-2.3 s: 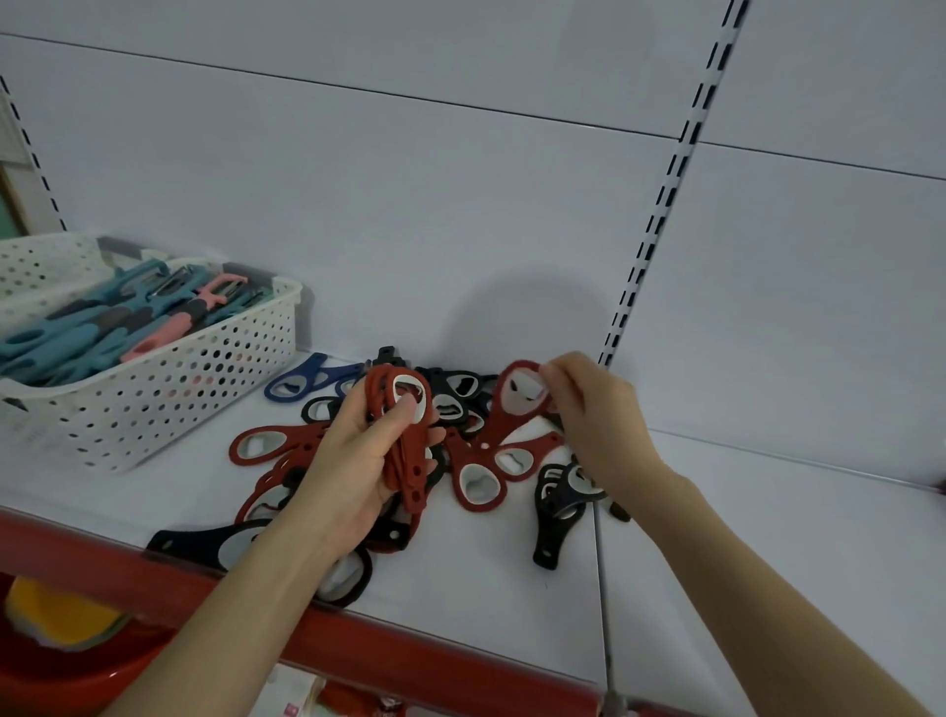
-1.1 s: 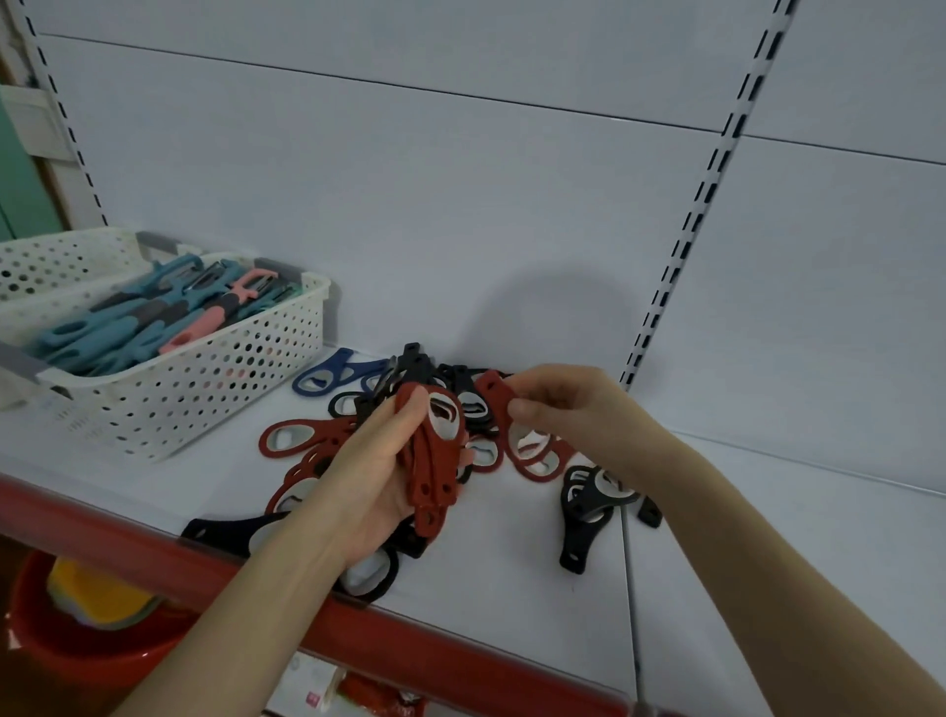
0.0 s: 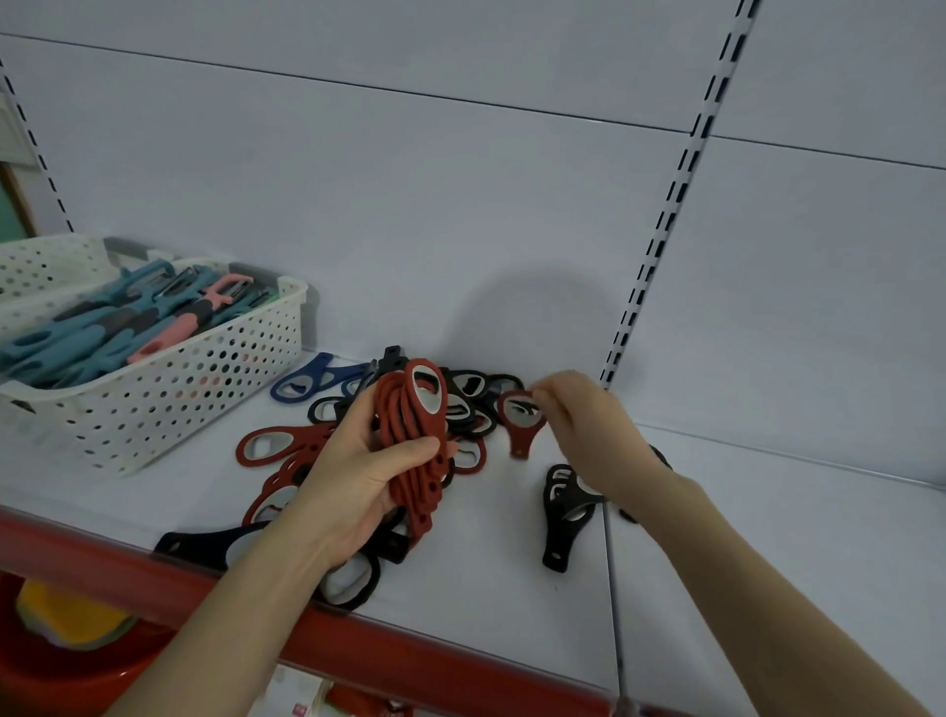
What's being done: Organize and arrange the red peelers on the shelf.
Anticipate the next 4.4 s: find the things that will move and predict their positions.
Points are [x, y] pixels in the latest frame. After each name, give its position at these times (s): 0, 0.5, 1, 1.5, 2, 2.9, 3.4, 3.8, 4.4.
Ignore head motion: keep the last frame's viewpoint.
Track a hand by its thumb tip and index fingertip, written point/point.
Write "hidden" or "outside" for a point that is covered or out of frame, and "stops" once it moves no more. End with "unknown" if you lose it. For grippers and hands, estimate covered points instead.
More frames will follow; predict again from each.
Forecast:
stack of red bottle-opener peelers: [412, 441] [458, 459] [478, 483] [471, 497] [497, 502] [541, 590] [534, 597] [540, 587] [572, 588]
red bottle-opener peeler: [520, 420] [480, 419] hidden hidden hidden hidden hidden hidden hidden
left hand: [442, 444]/[435, 378] [485, 471]/[487, 415] [516, 499]/[494, 446] [496, 524]/[488, 479] [520, 578]/[515, 478] [522, 621]/[546, 522] [535, 636]/[523, 563] [542, 624]/[543, 549] [567, 617]/[573, 495]
right hand: [535, 385]/[531, 399] [478, 370]/[463, 358] [499, 417]/[499, 392] [484, 460]/[478, 418] [509, 484]/[509, 427] [578, 589]/[602, 571] [540, 600]/[556, 533] [556, 596]/[561, 573] [617, 606]/[611, 585]

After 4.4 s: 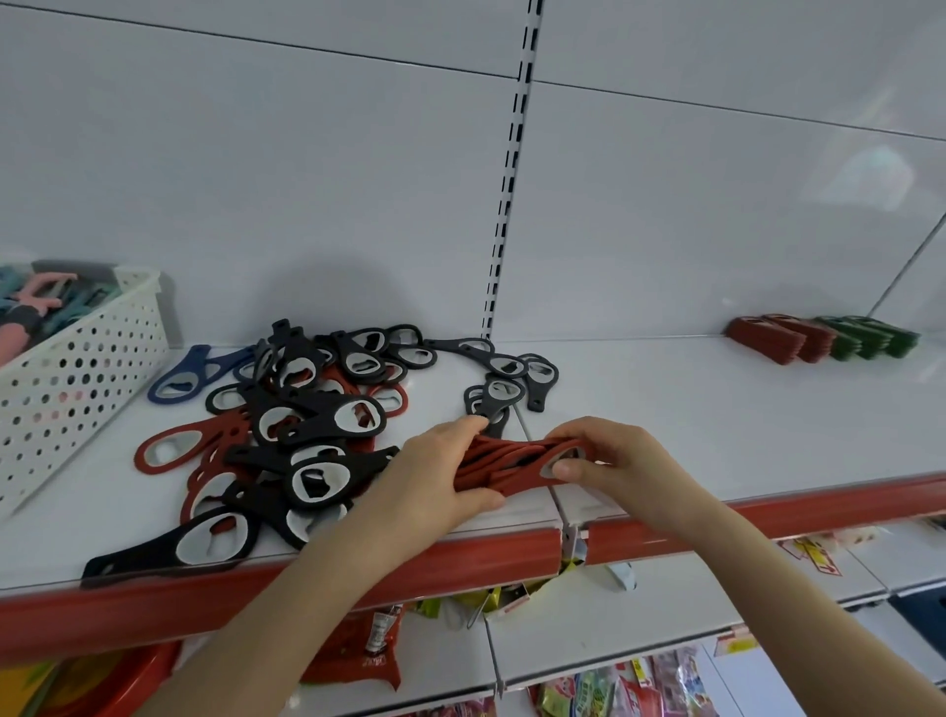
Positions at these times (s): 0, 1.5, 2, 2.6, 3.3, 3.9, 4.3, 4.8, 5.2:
stack of red bottle-opener peelers: [513, 463] [491, 466] [497, 436] [433, 427] [371, 420] [160, 454] [335, 420] [190, 453] [210, 442]
left hand: [515, 483]/[496, 396] [479, 483]/[464, 449] [501, 479]/[475, 456] [441, 456]/[462, 442] [409, 453]/[403, 424] [228, 493]/[223, 452] [379, 457]/[372, 414] [240, 494]/[245, 459] [256, 484]/[259, 449]
right hand: [547, 464]/[540, 449] [507, 471]/[508, 412] [529, 422]/[515, 392] [457, 386]/[433, 354] [347, 375]/[328, 364] [206, 345]/[177, 341] [309, 368]/[280, 344] [387, 400]/[390, 415] [417, 391]/[406, 399]

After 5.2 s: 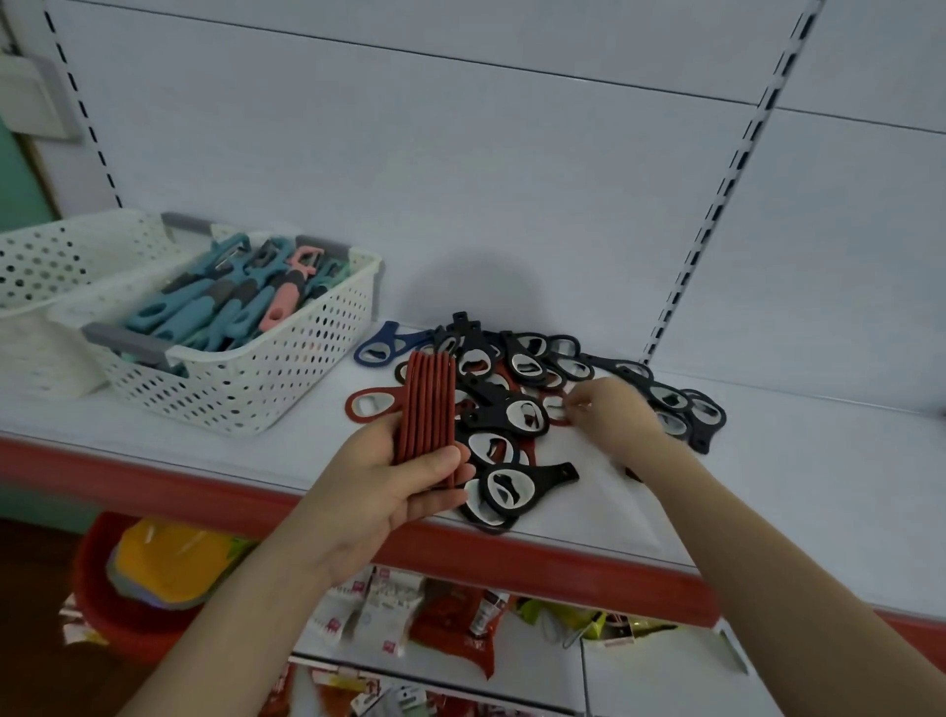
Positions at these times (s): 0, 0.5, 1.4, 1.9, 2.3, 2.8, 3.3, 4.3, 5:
stack of red bottle-opener peelers: [429, 411] [468, 405] [642, 452] [939, 462] outside outside outside outside outside
red bottle-opener peeler: [554, 408] [574, 403] [733, 400] outside outside hidden hidden hidden hidden
left hand: [459, 456]/[462, 426] [496, 447]/[502, 422] [672, 501]/[687, 480] outside outside outside outside outside outside/[925, 418]
right hand: [576, 404]/[562, 409] [554, 409]/[601, 416] [728, 419]/[746, 410] outside outside outside outside outside outside

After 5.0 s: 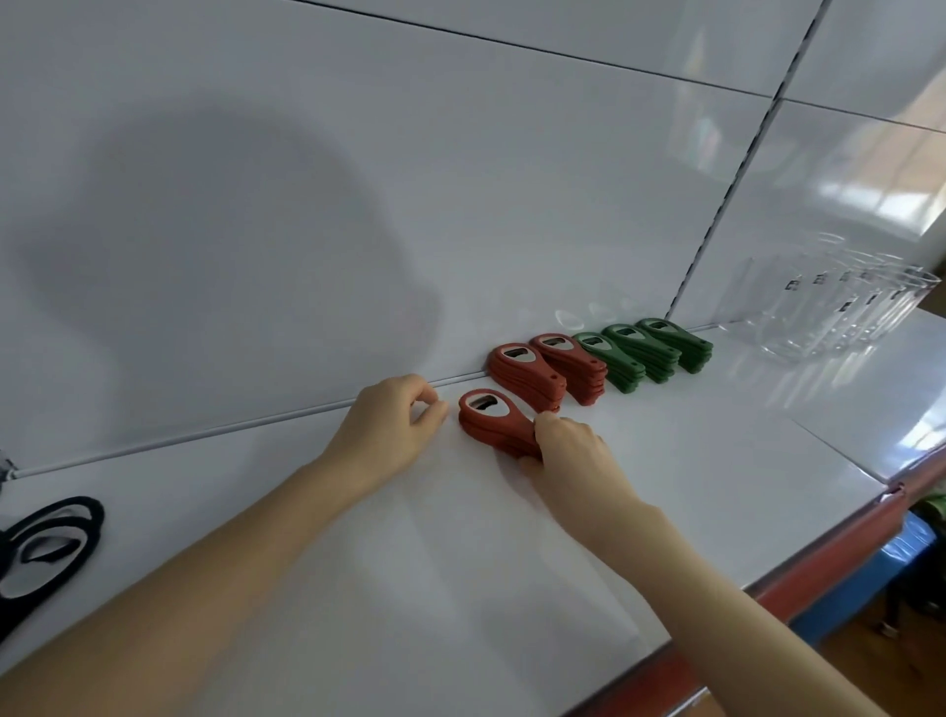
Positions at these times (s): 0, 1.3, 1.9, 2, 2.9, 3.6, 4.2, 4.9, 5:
stack of red bottle-opener peelers: [498, 423] [478, 384] [475, 380] [477, 380] [468, 372] [480, 384] [482, 381] [490, 386] [500, 398]
left hand: [442, 394]/[434, 396] [427, 431]/[407, 422] [422, 433]/[406, 417] [423, 434]/[406, 417] [430, 430]/[410, 421] [419, 430]/[404, 437] [424, 429]/[409, 422] [427, 427]/[406, 429] [423, 429]/[402, 437]
right hand: [533, 445]/[544, 454] [503, 409]/[488, 359] [495, 385]/[491, 373] [498, 384]/[495, 374] [462, 370]/[484, 359] [496, 405]/[489, 369] [489, 410]/[488, 373] [486, 411]/[493, 368] [495, 414]/[501, 378]

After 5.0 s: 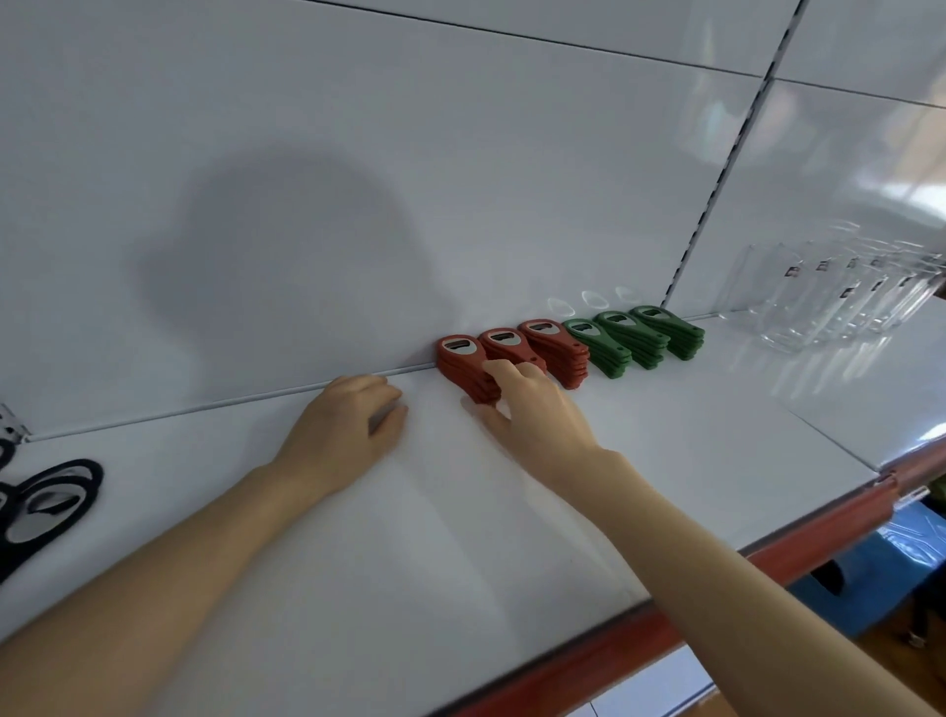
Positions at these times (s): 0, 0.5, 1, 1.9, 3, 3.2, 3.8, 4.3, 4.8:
left hand: [402, 406]/[386, 416] [186, 532]/[188, 514] unknown
right hand: [471, 392]/[481, 359] [277, 413]/[264, 361] outside outside unknown

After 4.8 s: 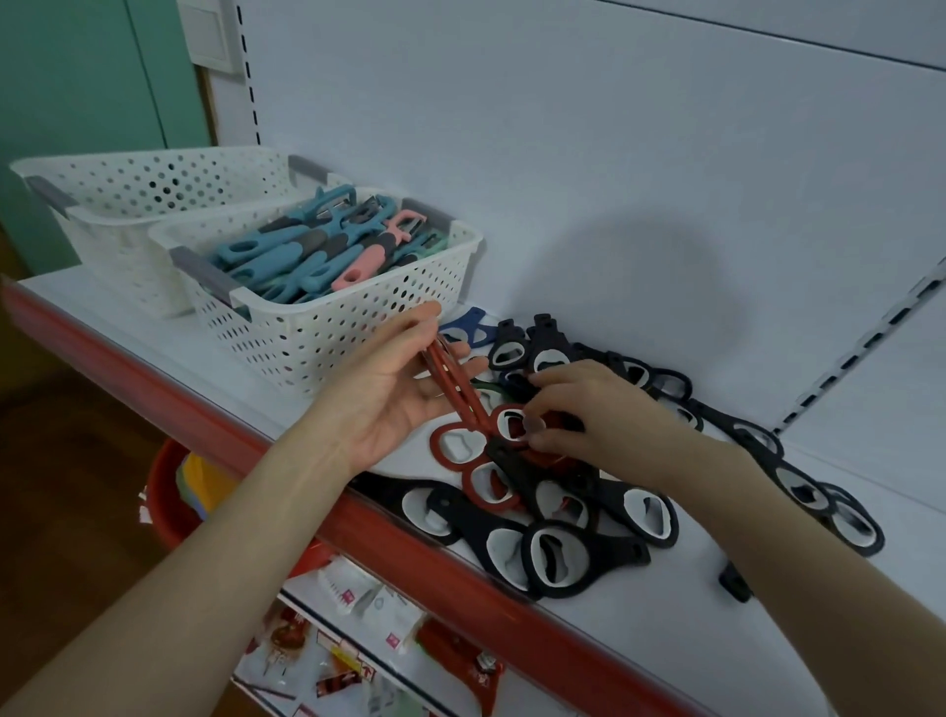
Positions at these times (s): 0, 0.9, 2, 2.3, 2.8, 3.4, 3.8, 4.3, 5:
red bottle-opener peeler: [451, 381] [515, 376] [467, 379] [477, 383] [521, 374] [509, 377] [519, 386] [509, 386] [530, 381]
red bottle-opener peeler: [517, 427] [521, 356] hidden hidden hidden hidden hidden hidden hidden
red bottle-opener peeler: hidden hidden [535, 439] [544, 406] [530, 361] hidden hidden hidden hidden
red bottle-opener peeler: hidden hidden hidden hidden hidden [568, 440] [574, 349] [528, 377] hidden
red bottle-opener peeler: hidden hidden hidden hidden hidden hidden [594, 474] [588, 470] [572, 365]
left hand: [443, 317]/[455, 296] [516, 323]/[530, 284] [457, 316]/[467, 288] [478, 330]/[488, 292] [520, 322]/[525, 278] [504, 319]/[508, 291] [532, 342]/[529, 295] [526, 343]/[524, 302] [534, 335]/[532, 288]
right hand: [518, 431]/[513, 408] [527, 317]/[521, 330] [542, 473]/[524, 443] [575, 417]/[570, 410] [545, 373]/[536, 388] [600, 463]/[593, 444] [606, 395]/[600, 396] [594, 454]/[581, 438] [589, 398]/[582, 403]

